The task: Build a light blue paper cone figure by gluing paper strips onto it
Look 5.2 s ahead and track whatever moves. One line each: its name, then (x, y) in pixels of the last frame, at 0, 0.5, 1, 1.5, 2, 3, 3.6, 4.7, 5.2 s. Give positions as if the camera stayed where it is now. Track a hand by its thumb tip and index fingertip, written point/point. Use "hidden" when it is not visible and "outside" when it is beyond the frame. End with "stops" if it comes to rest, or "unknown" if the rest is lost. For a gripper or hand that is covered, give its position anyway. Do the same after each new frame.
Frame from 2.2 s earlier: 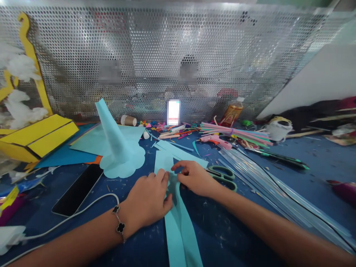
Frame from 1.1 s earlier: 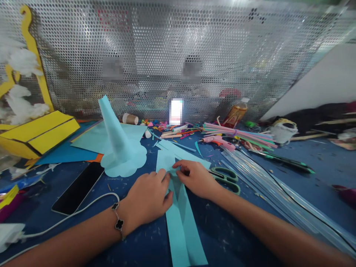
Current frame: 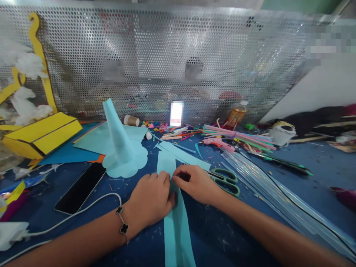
narrow light blue paper strip: (178, 219) (176, 206) (176, 207) (181, 200) (180, 199) (178, 188) (174, 184) (174, 174) (175, 168)
left hand: (170, 190)/(168, 183) (169, 187)/(169, 181) (167, 186)/(167, 184) (170, 186)/(170, 182) (168, 187)/(169, 182) (170, 187)/(170, 177) (170, 188)/(168, 184) (172, 191)/(173, 189) (174, 193)/(170, 195)
right hand: (174, 177)/(174, 181) (179, 174)/(171, 175) (173, 180)/(172, 181) (179, 174)/(175, 175) (177, 182)/(171, 167) (177, 176)/(172, 167) (174, 176)/(170, 163) (187, 178)/(177, 175) (187, 168)/(183, 164)

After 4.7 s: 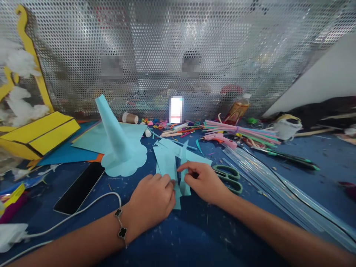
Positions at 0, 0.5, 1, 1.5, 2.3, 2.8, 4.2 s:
narrow light blue paper strip: (174, 172) (175, 166) (169, 172) (169, 181) (168, 179) (174, 171) (182, 152)
left hand: (172, 190)/(173, 186) (174, 192)/(170, 193) (173, 191)/(167, 193) (160, 178)/(163, 177) (160, 181)/(171, 168) (168, 173)/(171, 165) (157, 177)/(166, 172)
right hand: (187, 176)/(177, 173) (186, 166)/(182, 161) (178, 193)/(166, 180) (177, 193)/(168, 182) (173, 186)/(162, 173) (187, 174)/(171, 173) (176, 221)/(161, 206)

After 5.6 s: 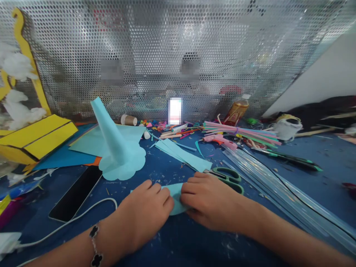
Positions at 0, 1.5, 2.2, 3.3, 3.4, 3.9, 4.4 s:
wide light blue paper strip: (176, 198) (159, 190) (161, 191) (163, 191) (164, 191) (166, 193) (165, 195)
left hand: (161, 207)/(165, 209) (163, 218)/(171, 200) (158, 221)/(168, 200) (157, 226)/(165, 200) (158, 227)/(165, 199) (159, 227)/(164, 199) (138, 229)/(145, 205)
right hand: (186, 206)/(190, 207) (179, 204)/(172, 196) (184, 207)/(172, 196) (179, 212)/(170, 199) (179, 213)/(169, 198) (194, 206)/(190, 204) (200, 202)/(189, 194)

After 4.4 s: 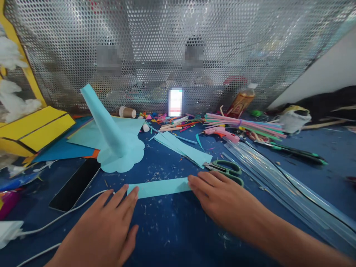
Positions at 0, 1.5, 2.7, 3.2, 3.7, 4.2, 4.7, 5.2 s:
wide light blue paper strip: (163, 188) (179, 185) (172, 175) (158, 174) (170, 160) (167, 174) (171, 175) (172, 163)
left hand: (136, 220)/(144, 197) (173, 199)/(173, 190) (160, 178)/(157, 187) (156, 156)/(151, 158) (159, 169)/(156, 165) (165, 176)/(164, 182) (168, 183)/(169, 189) (154, 165)/(157, 167)
right hand: (198, 195)/(188, 187) (199, 192)/(193, 191) (196, 169)/(193, 175) (171, 207)/(163, 187) (192, 161)/(185, 162) (173, 182)/(170, 187) (177, 181)/(174, 188) (195, 164)/(190, 167)

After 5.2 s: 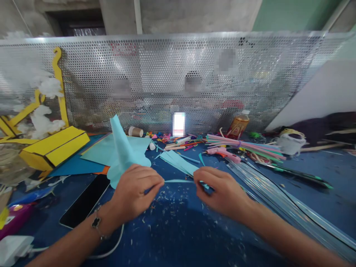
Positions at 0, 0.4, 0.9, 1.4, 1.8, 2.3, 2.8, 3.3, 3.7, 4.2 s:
wide light blue paper strip: (178, 181) (174, 175) (174, 189) (178, 199) (176, 208) (176, 207) (175, 198) (179, 191) (175, 180) hidden
left hand: (162, 182)/(165, 184) (156, 173)/(158, 177) (164, 196)/(169, 181) (158, 196)/(164, 197) (165, 220)/(164, 223) (160, 213)/(165, 215) (170, 203)/(165, 211) unknown
right hand: (199, 183)/(195, 186) (198, 177)/(192, 171) (187, 193)/(179, 181) (193, 198)/(185, 195) (190, 220)/(192, 220) (185, 208)/(183, 207) (181, 201)/(182, 206) (196, 190)/(195, 196) (194, 184)/(190, 180) (186, 194)/(183, 199)

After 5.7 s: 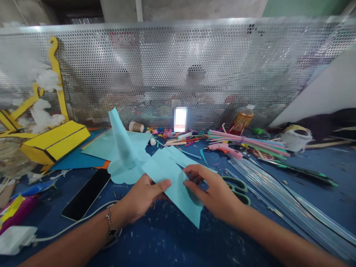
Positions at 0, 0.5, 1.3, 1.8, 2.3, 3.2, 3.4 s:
wide light blue paper strip: (175, 185) (170, 178) (180, 189) (180, 170) (178, 176) (197, 164) (182, 189)
left hand: (174, 179)/(178, 177) (174, 186)/(171, 164) (177, 192)/(178, 190) (157, 169)/(162, 172) (166, 180)/(172, 175) (151, 165)/(151, 167) (174, 180)/(173, 170)
right hand: (187, 179)/(182, 174) (183, 190)/(178, 172) (186, 189)/(181, 190) (210, 169)/(207, 173) (193, 178)/(190, 181) (204, 162)/(202, 164) (184, 183)/(179, 177)

